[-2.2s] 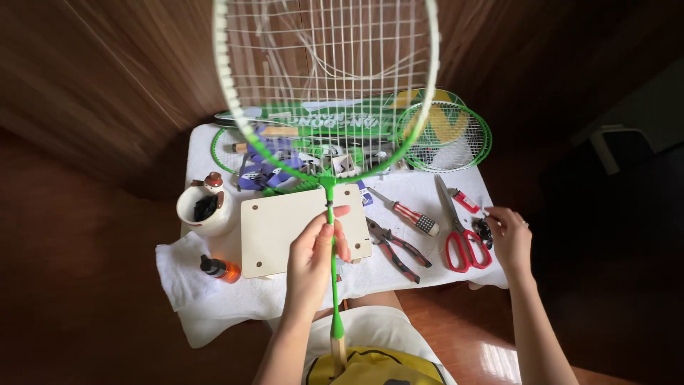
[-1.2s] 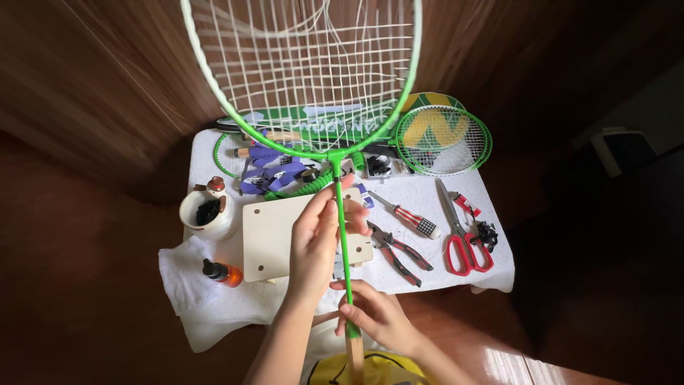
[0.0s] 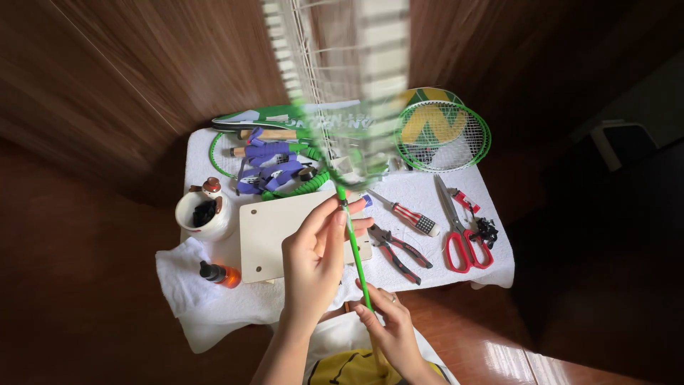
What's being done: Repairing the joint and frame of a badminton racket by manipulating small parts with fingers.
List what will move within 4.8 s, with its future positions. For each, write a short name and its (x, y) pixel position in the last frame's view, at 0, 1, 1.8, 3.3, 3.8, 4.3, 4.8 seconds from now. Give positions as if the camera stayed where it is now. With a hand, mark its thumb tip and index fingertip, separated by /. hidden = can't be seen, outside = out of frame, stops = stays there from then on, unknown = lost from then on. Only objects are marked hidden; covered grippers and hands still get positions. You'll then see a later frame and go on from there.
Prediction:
green and white badminton racket with loose strings: (340, 186) (372, 206) (384, 221) (375, 200) (373, 205) (378, 207) (376, 210)
small piece of black tape: (344, 204) (373, 225) (384, 237) (374, 217) (373, 222) (378, 224) (376, 227)
left hand: (344, 218)/(348, 195) (375, 241)/(370, 210) (381, 246)/(382, 217) (364, 230)/(363, 213) (369, 241)/(365, 222) stops
right hand: (356, 311)/(358, 283) (390, 229)/(386, 210) (396, 237)/(393, 233) (369, 278)/(355, 278) (365, 283)/(354, 276) stops

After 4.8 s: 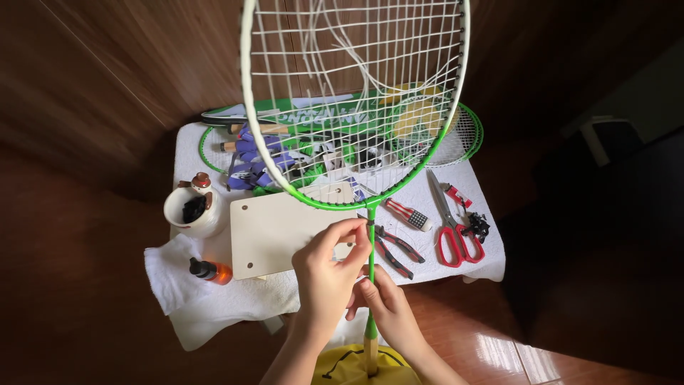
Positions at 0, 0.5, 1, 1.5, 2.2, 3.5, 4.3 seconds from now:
green and white badminton racket with loose strings: (371, 205) (374, 205) (378, 210) (370, 205) (370, 205) (360, 205) (365, 181)
small piece of black tape: (371, 222) (373, 222) (378, 222) (370, 221) (369, 222) (359, 218) (331, 194)
left hand: (365, 238)/(358, 221) (371, 239)/(363, 225) (369, 234)/(366, 217) (374, 239)/(363, 226) (367, 236)/(360, 222) (359, 221)/(357, 221) (317, 198)/(333, 194)
right hand: (363, 281)/(351, 271) (364, 280)/(353, 270) (373, 277)/(353, 262) (367, 278)/(348, 274) (367, 279)/(348, 263) (354, 281)/(357, 274) (372, 267)/(359, 273)

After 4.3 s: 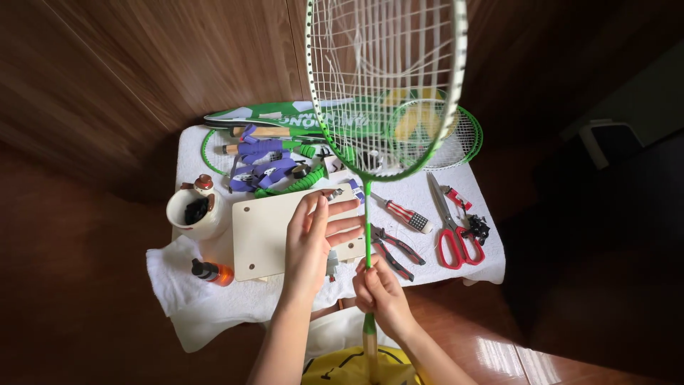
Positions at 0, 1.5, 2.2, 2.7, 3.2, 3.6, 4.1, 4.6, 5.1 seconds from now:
green and white badminton racket with loose strings: (367, 182) (357, 172) (321, 181) (306, 186) (297, 187) (328, 179) (314, 175) (329, 152) (332, 182)
left hand: (321, 198)/(336, 194) (395, 244)/(371, 212) (368, 254)/(347, 218) (356, 252)/(334, 219) (348, 252)/(327, 222) (341, 240)/(349, 222) (327, 238)/(324, 219) (352, 301)/(342, 262) (360, 310)/(348, 271)
right hand: (374, 267)/(360, 274) (397, 239)/(390, 236) (486, 220)/(489, 217) (491, 229)/(493, 216) (501, 227)/(486, 217) (494, 218)/(491, 205) (334, 343)/(323, 315) (357, 322)/(341, 305) (369, 323)/(350, 319)

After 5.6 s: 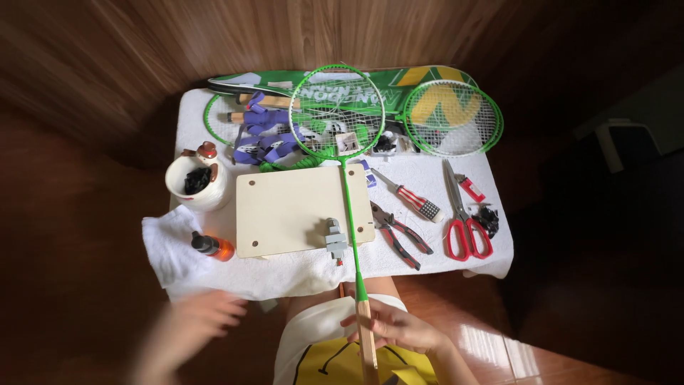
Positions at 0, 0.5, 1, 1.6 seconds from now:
green and white badminton racket with loose strings: (343, 161) (343, 158) (367, 106) (342, 66)
small white cloth: (174, 245) (172, 239) (83, 236) (363, 202)
left hand: (224, 302)/(226, 298) (184, 238)/(169, 240) (58, 249)/(27, 238) (339, 190)/(365, 203)
right hand: (374, 324)/(350, 306) (354, 331)/(341, 301) (374, 298)/(368, 273) (392, 262)/(375, 273)

